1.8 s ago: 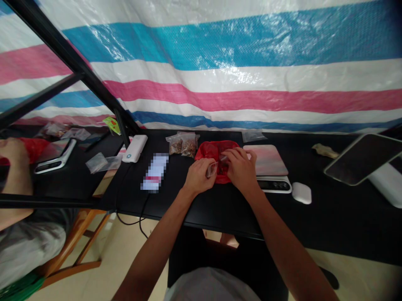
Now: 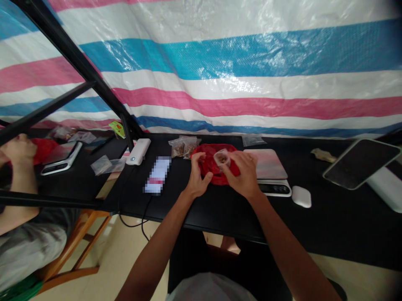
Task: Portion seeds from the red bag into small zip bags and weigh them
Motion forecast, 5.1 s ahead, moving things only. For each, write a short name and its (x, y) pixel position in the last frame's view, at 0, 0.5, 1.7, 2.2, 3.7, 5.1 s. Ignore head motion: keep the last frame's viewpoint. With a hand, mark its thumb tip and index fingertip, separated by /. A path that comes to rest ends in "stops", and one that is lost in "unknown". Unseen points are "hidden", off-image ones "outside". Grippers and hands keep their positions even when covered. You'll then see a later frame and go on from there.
small zip bag of seeds: (222, 159) (262, 162) (266, 160) (264, 159) (261, 161) (253, 159)
left hand: (211, 173)/(205, 155) (213, 170)/(216, 171) (216, 167)/(217, 166) (220, 170)/(218, 164) (213, 165)/(216, 165) (222, 175)/(220, 164)
right hand: (224, 164)/(224, 155) (269, 159)/(265, 145) (266, 162)/(261, 148) (262, 163)/(253, 152) (273, 162)/(266, 148) (244, 160)/(250, 145)

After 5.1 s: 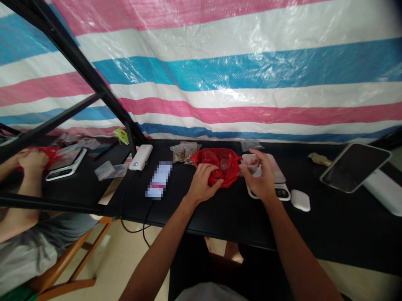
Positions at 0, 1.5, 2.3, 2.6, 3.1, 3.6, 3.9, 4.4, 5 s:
small zip bag of seeds: (251, 164) (217, 176) (219, 177) (220, 178) (220, 180) (216, 177) (182, 161) (185, 161) (185, 165)
left hand: (222, 180)/(219, 169) (217, 173)/(214, 170) (217, 173)/(217, 173) (217, 173)/(218, 173) (217, 173)/(217, 174) (208, 171)/(209, 175) (181, 160)/(177, 154) (190, 163)/(192, 160) (215, 176)/(221, 173)
right hand: (241, 165)/(247, 150) (221, 173)/(220, 159) (221, 173)/(222, 159) (224, 172)/(226, 157) (220, 174)/(221, 160) (221, 175)/(221, 160) (231, 167)/(230, 158) (245, 161)/(241, 156) (229, 170)/(224, 166)

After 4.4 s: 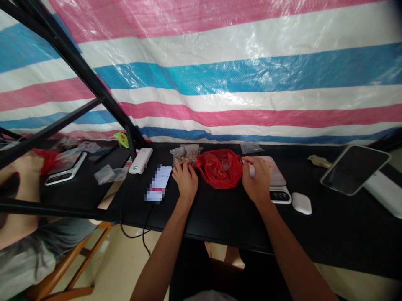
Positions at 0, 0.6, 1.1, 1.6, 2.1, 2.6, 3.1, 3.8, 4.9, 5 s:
small clear plastic cup: (226, 165) (226, 165) (226, 165) (226, 165) (226, 165) (226, 165) (226, 165) (226, 165) (233, 183) (232, 181)
red plastic bag: (219, 168) (219, 168) (219, 168) (214, 168) (213, 170) (223, 173) (223, 172) (223, 178) (224, 187) (224, 186)
small clear zip bag: (251, 148) (251, 148) (251, 148) (251, 144) (229, 174) (247, 170) (221, 176) (190, 177) (204, 189) (200, 186)
left hand: (190, 167)/(192, 163) (215, 179)/(221, 176) (212, 174)/(208, 166) (204, 178)/(209, 168) (200, 174)/(207, 171) (212, 183)/(220, 180) (220, 185)/(216, 167) (196, 172)/(190, 169) (206, 183)/(207, 180) (207, 184)/(201, 180)
right hand: (245, 164)/(241, 159) (229, 174)/(224, 169) (250, 157)/(247, 152) (253, 147)/(253, 143) (229, 171)/(229, 174) (253, 169)/(253, 169) (226, 178)/(225, 177) (233, 182)/(237, 174) (238, 186)/(233, 179) (237, 187)/(232, 180)

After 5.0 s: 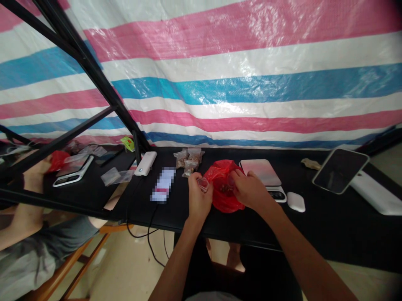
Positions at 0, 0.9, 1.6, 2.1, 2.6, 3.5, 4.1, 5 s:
small clear plastic cup: (232, 181) (231, 187) (230, 184) (227, 180) (226, 181) (226, 184) stops
red plastic bag: (224, 186) (226, 188) (226, 185) (223, 178) stops
left hand: (209, 184)/(204, 180) (210, 195)/(206, 185) (214, 192)/(208, 182) (208, 184)/(203, 178) (217, 187)/(208, 181) stops
right hand: (236, 187)/(232, 181) (237, 192)/(234, 184) (235, 190)/(233, 183) (229, 185)/(227, 177) (226, 185)/(223, 178) (228, 189)/(225, 182) (224, 190)/(225, 185) (224, 189)/(224, 182)

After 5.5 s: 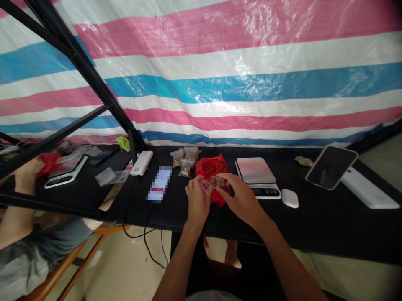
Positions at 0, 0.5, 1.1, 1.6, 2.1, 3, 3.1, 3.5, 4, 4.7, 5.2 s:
small clear plastic cup: (217, 181) (221, 172) (219, 183) (224, 187) (222, 191) (225, 187) stops
red plastic bag: (212, 176) (212, 176) (213, 177) (219, 180) (222, 180) stops
left hand: (208, 187)/(205, 179) (216, 187)/(208, 180) (214, 190)/(205, 184) (215, 192)/(206, 186) (213, 199)/(206, 187) (212, 194)/(201, 182) (214, 194)/(204, 180) (214, 182)/(203, 174) (212, 189)/(203, 176) (217, 186)/(208, 175) (212, 186)/(206, 174)
right hand: (219, 188)/(216, 177) (222, 178)/(217, 168) (221, 186)/(216, 179) (229, 191)/(220, 186) (225, 194)/(220, 188) (226, 190)/(224, 183) stops

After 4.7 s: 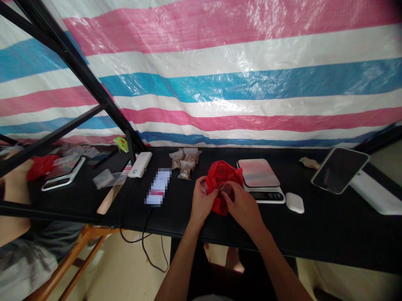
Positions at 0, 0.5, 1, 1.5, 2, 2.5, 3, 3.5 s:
small clear plastic cup: (226, 189) (226, 191) (225, 184) (227, 181) (214, 184) (224, 176) (228, 182) (232, 187)
small clear zip bag: (204, 187) (202, 187) (202, 187) (198, 185) (204, 190) (202, 192) (211, 190) (259, 148)
left hand: (217, 189)/(208, 177) (212, 189)/(206, 176) (212, 190)/(207, 177) (208, 185)/(199, 175) (207, 188)/(204, 185) (209, 188)/(204, 185) (220, 198)/(211, 179) (208, 199)/(219, 188)
right hand: (225, 192)/(225, 185) (226, 194)/(224, 186) (228, 188)/(223, 180) (228, 185)/(224, 177) (215, 190)/(210, 180) (224, 180)/(221, 170) (216, 203)/(215, 201) (259, 147)/(257, 145)

